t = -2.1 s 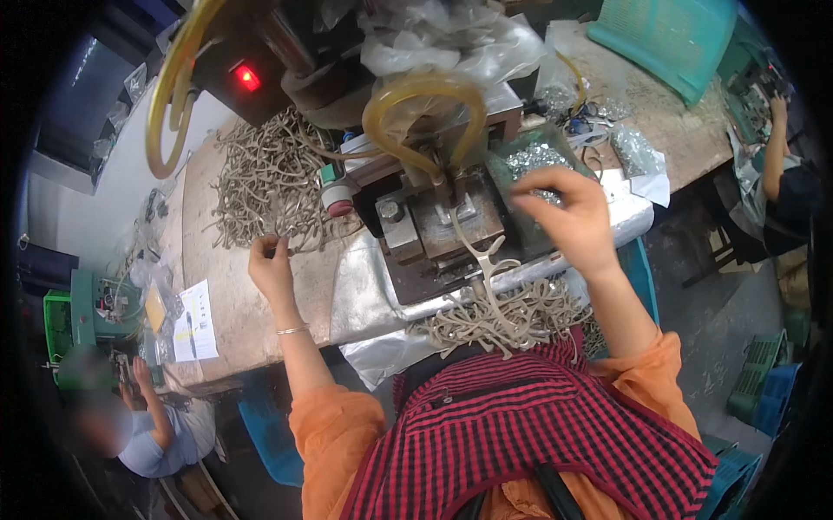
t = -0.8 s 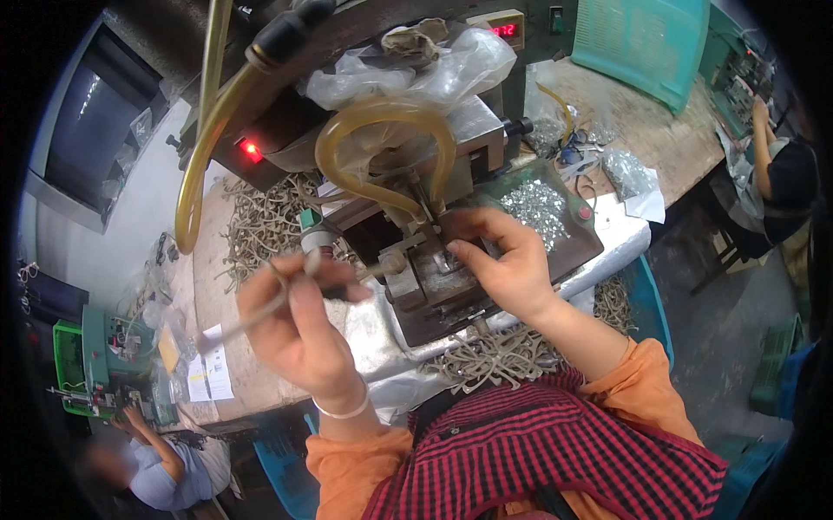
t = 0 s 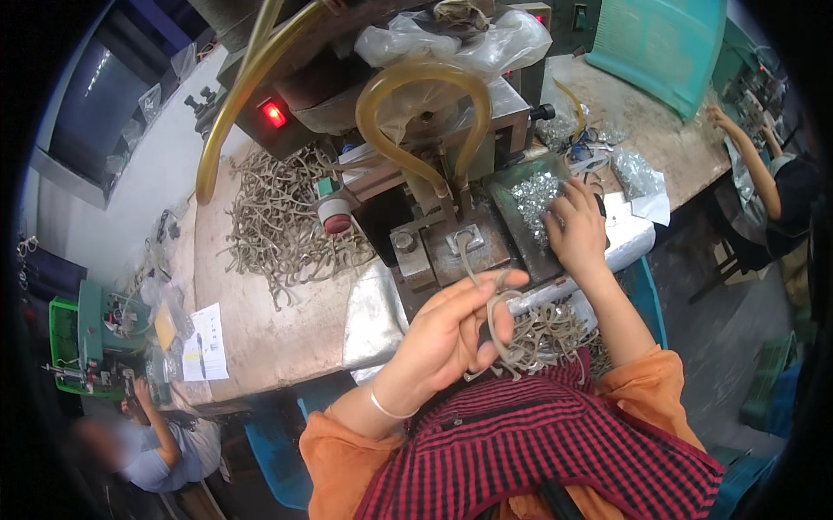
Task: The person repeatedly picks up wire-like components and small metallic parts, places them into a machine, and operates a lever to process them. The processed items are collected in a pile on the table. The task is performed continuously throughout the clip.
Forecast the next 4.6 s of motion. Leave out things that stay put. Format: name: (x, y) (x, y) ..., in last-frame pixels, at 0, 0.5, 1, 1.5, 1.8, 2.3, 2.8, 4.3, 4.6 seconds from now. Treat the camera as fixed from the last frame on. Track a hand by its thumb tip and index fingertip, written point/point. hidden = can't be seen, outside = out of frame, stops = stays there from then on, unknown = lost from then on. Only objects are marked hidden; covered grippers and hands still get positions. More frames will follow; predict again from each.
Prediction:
beige plastic eyeglass frame: (495, 302) (504, 290) (495, 283) (495, 283) (495, 283) hidden hidden hidden hidden
beige plastic eyeglass frame: hidden hidden hidden (281, 259) (321, 269) (485, 293) (500, 277) hidden hidden
left hand: (481, 282)/(517, 277) (490, 268)/(523, 262) (324, 243)/(324, 239) (293, 245)/(292, 247) (306, 274)/(299, 272) (468, 313)/(474, 302) (496, 310)/(501, 298) (339, 298)/(335, 284) (288, 246)/(279, 241)
right hand: (550, 214)/(555, 204) (532, 197)/(526, 184) (540, 194)/(537, 184) (546, 220)/(541, 208) (472, 227)/(476, 184) (523, 215)/(524, 193) (559, 201)/(559, 193) (462, 231)/(466, 184) (523, 216)/(521, 189)

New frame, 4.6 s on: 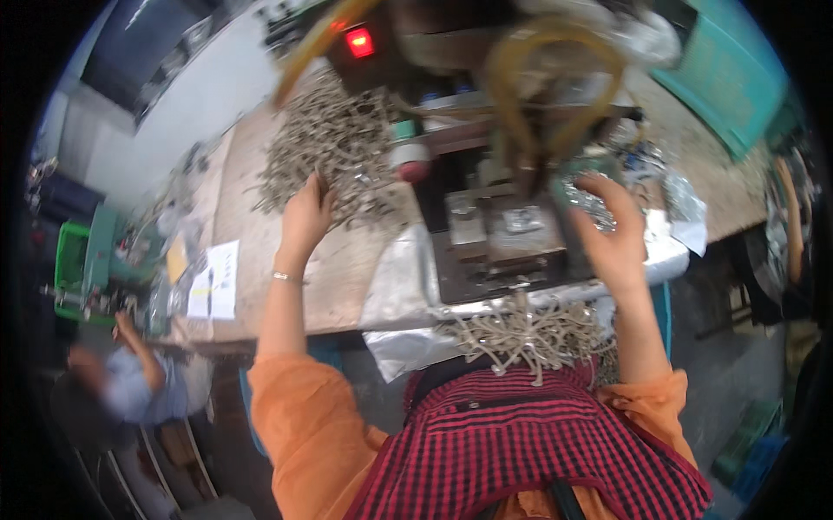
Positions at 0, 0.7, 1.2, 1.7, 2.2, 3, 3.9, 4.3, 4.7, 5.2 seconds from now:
beige plastic eyeglass frame: hidden hidden hidden hidden (378, 230) (559, 273) (553, 272) (553, 272) (553, 272) hidden
beige plastic eyeglass frame: hidden hidden hidden hidden hidden hidden hidden hidden (338, 237) (530, 300)
left hand: (327, 192)/(318, 185) (547, 290)/(547, 278) (528, 299)/(535, 279) (362, 214)/(364, 209) (374, 218)/(375, 199) (543, 290)/(538, 292) (368, 220)/(370, 210) (359, 215)/(358, 207) (354, 225)/(344, 209) (530, 268)/(558, 281)
right hand: (580, 210)/(584, 183) (607, 197)/(612, 195) (601, 195)/(599, 184) (592, 206)/(592, 196) (547, 202)/(555, 171) (589, 212)/(596, 195) (598, 195)/(597, 183) (602, 224)/(601, 211) (530, 212)/(542, 166) (594, 211)/(600, 196)

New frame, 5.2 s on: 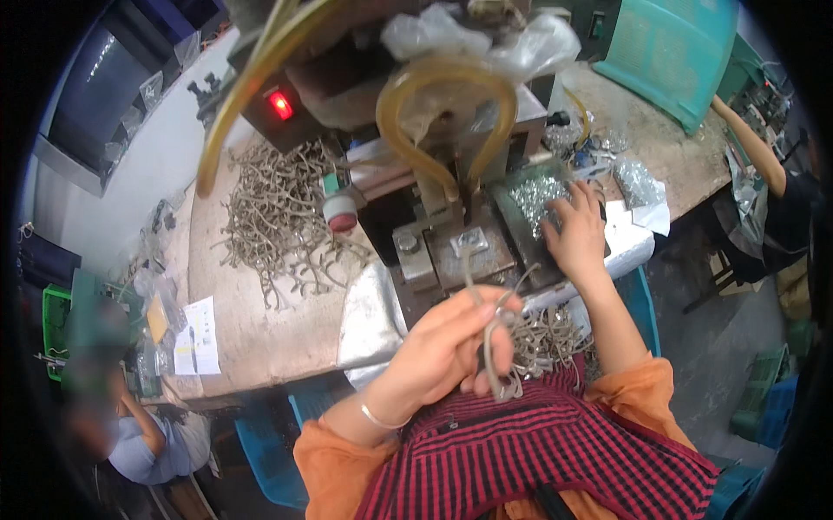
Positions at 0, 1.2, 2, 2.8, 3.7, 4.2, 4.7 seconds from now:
beige plastic eyeglass frame: (497, 316) (521, 281) hidden hidden hidden hidden hidden
beige plastic eyeglass frame: hidden hidden (316, 246) (540, 272) (510, 289) hidden hidden
beige plastic eyeglass frame: hidden hidden hidden hidden (315, 287) (300, 281) (508, 298)
left hand: (479, 291)/(512, 297) (322, 274)/(329, 268) (299, 256)/(295, 243) (502, 314)/(510, 296) (318, 270)/(319, 274) (303, 280)/(293, 268) (463, 317)/(472, 317)
right hand: (546, 217)/(550, 202) (562, 220)/(560, 213) (469, 233)/(473, 188) (557, 209)/(561, 203) (565, 229)/(565, 221) (470, 235)/(483, 178) (559, 225)/(561, 209)

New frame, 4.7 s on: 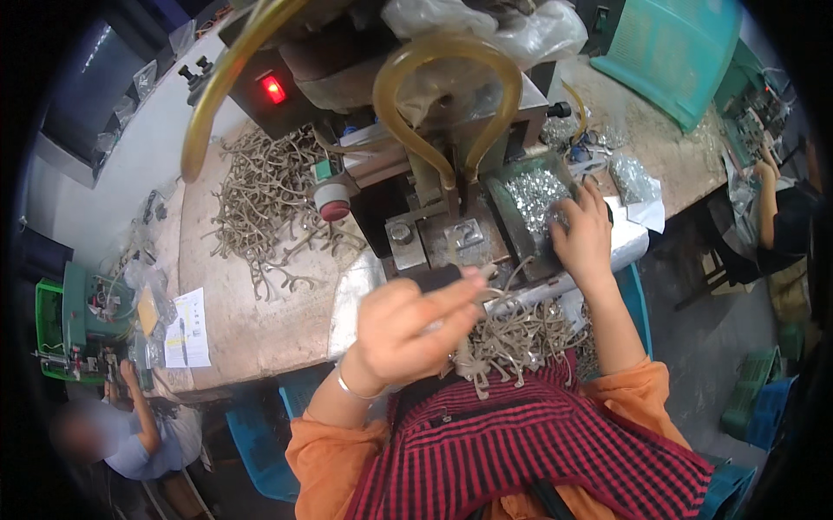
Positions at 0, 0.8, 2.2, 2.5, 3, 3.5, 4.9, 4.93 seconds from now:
beige plastic eyeglass frame: (501, 290) (518, 277) hidden hidden hidden hidden hidden hidden
beige plastic eyeglass frame: hidden hidden (324, 253) (506, 279) (544, 257) (528, 267) hidden hidden
left hand: (457, 309)/(466, 309) (321, 294)/(314, 284) (347, 260)/(321, 253) (483, 307)/(484, 307) (497, 316)/(493, 304) outside (303, 191)/(304, 182) (304, 190)/(304, 179)
right hand: (554, 218)/(557, 201) (555, 193)/(556, 186) (470, 236)/(475, 183) (548, 215)/(552, 203) (549, 208)/(555, 197) (552, 196)/(551, 191) (525, 233)/(530, 186) (542, 231)/(548, 187)

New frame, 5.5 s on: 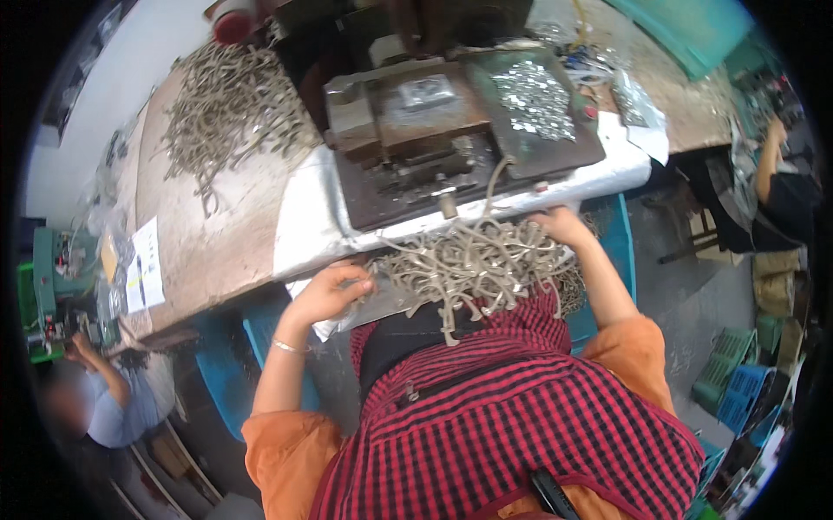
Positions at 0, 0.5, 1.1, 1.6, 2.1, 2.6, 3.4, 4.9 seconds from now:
bunch of beige eyeglass frames: (471, 264) (555, 278) (598, 269) hidden hidden hidden hidden hidden
silver foil sheet: (384, 302) (398, 280) (463, 256) (478, 289) (453, 313) (437, 274) stops
beige plastic eyeglass frame: hidden hidden hidden hidden (375, 306) (467, 159) (473, 161) hidden
left hand: (370, 287)/(372, 290) (523, 272)/(518, 265) (383, 285)/(383, 271) (340, 281)/(344, 280) (366, 291)/(394, 290) (448, 133)/(491, 142) (424, 215)/(455, 222) (335, 145)/(338, 139)
right hand: (529, 217)/(531, 200) (577, 250)/(569, 244) (509, 291)/(503, 250) (477, 318)/(475, 311) (557, 232)/(556, 208) (553, 130)/(559, 118) (533, 84)/(531, 78) (455, 107)/(456, 58)

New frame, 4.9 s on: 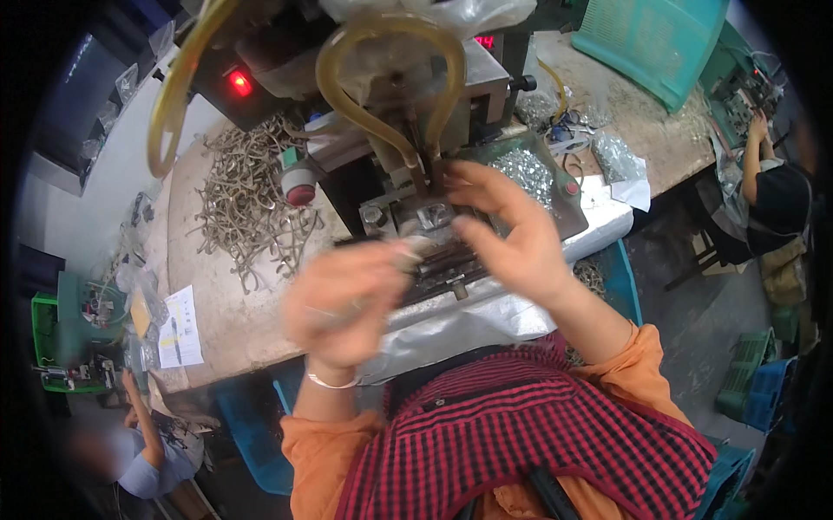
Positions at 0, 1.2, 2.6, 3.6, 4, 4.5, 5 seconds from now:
beige plastic eyeglass frame: (377, 283) (506, 208) hidden hidden hidden hidden hidden
beige plastic eyeglass frame: hidden hidden (297, 261) (484, 269) (479, 265) (469, 265) (469, 265)
left hand: (383, 271)/(386, 270) (313, 241)/(311, 232) (342, 255)/(315, 245) (474, 287)/(470, 284) (470, 298)/(478, 281) (295, 187)/(287, 193) (273, 219)/(275, 222)
right hand: (459, 219)/(456, 176) (517, 153)/(518, 145) (444, 247)/(446, 170) (543, 179)/(539, 172) (515, 177)/(514, 170) (523, 185)/(524, 176) (465, 196)/(464, 177)

